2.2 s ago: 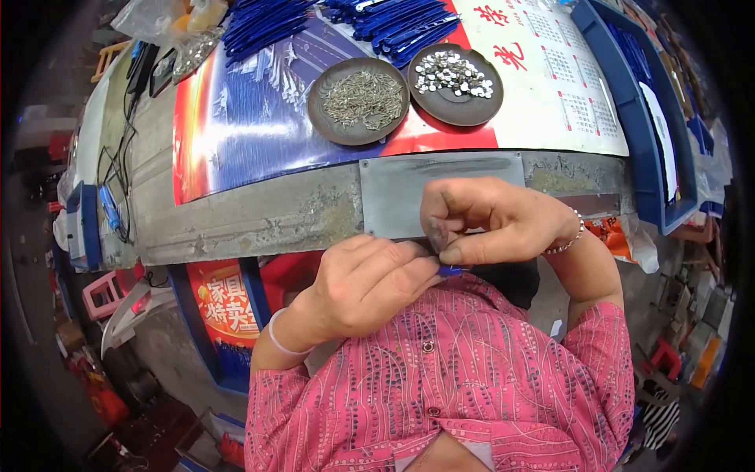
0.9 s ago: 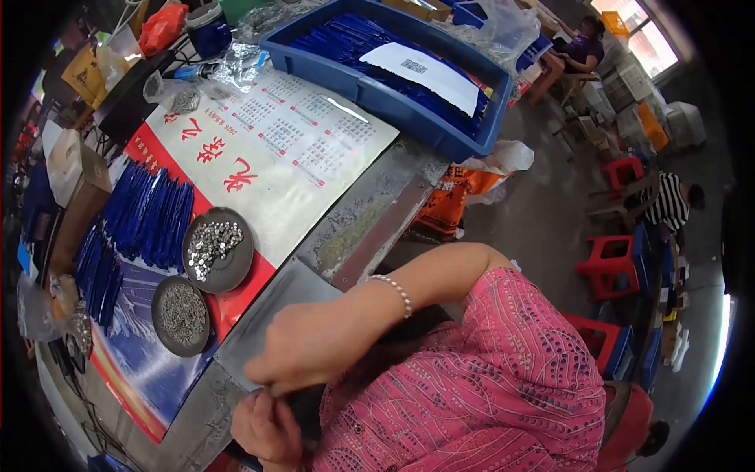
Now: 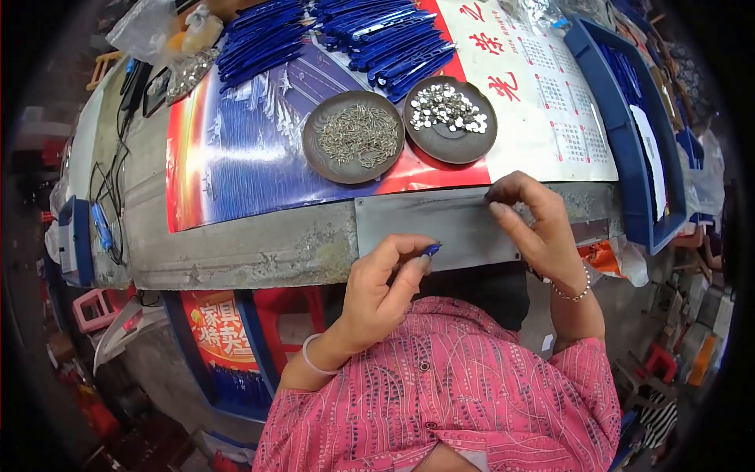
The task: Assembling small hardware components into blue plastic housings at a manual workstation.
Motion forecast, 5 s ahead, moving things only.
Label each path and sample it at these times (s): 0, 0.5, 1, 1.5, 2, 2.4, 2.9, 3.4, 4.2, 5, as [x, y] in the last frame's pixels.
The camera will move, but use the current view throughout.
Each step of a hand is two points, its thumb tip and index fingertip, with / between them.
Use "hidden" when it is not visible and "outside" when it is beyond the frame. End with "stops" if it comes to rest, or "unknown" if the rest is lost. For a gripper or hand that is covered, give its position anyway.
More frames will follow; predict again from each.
blue plastic stick housing: [427, 253] [395, 275] [389, 272] [401, 245] [403, 244] [395, 244] [392, 245] [428, 246] [431, 262] [439, 273]
left hand: [421, 263]/[427, 245] [395, 243]/[408, 232] [390, 245]/[401, 235] [393, 252]/[401, 239] [396, 252]/[403, 239] [392, 251]/[394, 237] [388, 254]/[390, 240] [424, 262]/[427, 234] [426, 282]/[425, 262] [431, 288]/[434, 268]
right hand: [496, 212]/[495, 201] [473, 151]/[467, 131] [488, 158]/[481, 137] [475, 154]/[467, 136] [461, 163]/[456, 144] [458, 174]/[466, 167] [453, 255]/[456, 242] [447, 269]/[457, 256] [435, 274]/[447, 255] [414, 288]/[444, 280]

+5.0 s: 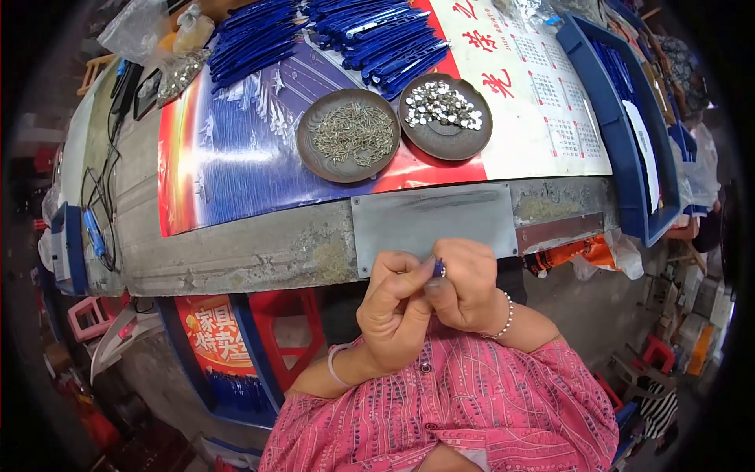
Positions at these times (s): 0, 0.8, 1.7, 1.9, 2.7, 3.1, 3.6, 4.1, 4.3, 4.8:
blue plastic stick housing: [438, 270] [413, 260] [411, 250] [429, 249] [422, 259] [422, 278] [457, 269] [474, 302] [477, 308] [470, 313]
left hand: [430, 286]/[433, 265] [409, 280]/[404, 261] [413, 264]/[411, 242] [430, 261]/[424, 239] [407, 270]/[406, 266] [413, 279]/[411, 271] [442, 295]/[446, 272] [628, 426]/[654, 383] [636, 443]/[661, 398] outside/[531, 412]
right hand: [413, 286]/[443, 277] [434, 311]/[440, 299] [416, 233]/[408, 223] [416, 247]/[408, 239] [436, 285]/[438, 267] [457, 281]/[447, 281] [453, 281]/[462, 278] [502, 273]/[503, 288] [500, 282]/[505, 295] [488, 290]/[498, 297]

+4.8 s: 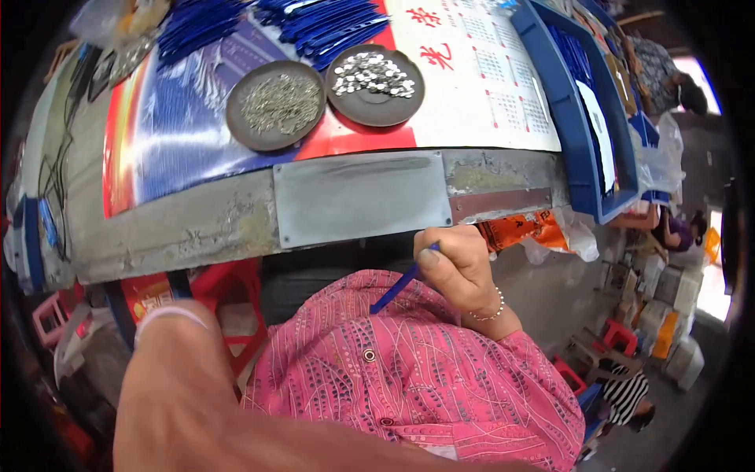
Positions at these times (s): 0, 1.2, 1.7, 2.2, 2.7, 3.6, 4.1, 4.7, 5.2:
blue plastic stick housing: [403, 281] [403, 226] [380, 224] [364, 197] [371, 166] [350, 170] [386, 178] [385, 221] [401, 189]
left hand: outside/[456, 376] [388, 255]/[394, 226] [372, 235]/[381, 201] [354, 202]/[366, 185] [398, 176]/[418, 167] [376, 185]/[398, 173] [377, 186]/[390, 170] [387, 191]/[412, 178] [394, 201]/[400, 176]
right hand: [421, 255]/[434, 266] [394, 236]/[405, 247] [412, 223]/[416, 228] [495, 173]/[479, 172] [498, 176]/[476, 178] [486, 174]/[471, 179] [483, 171]/[470, 179] [480, 169]/[469, 178] [458, 171]/[460, 177]

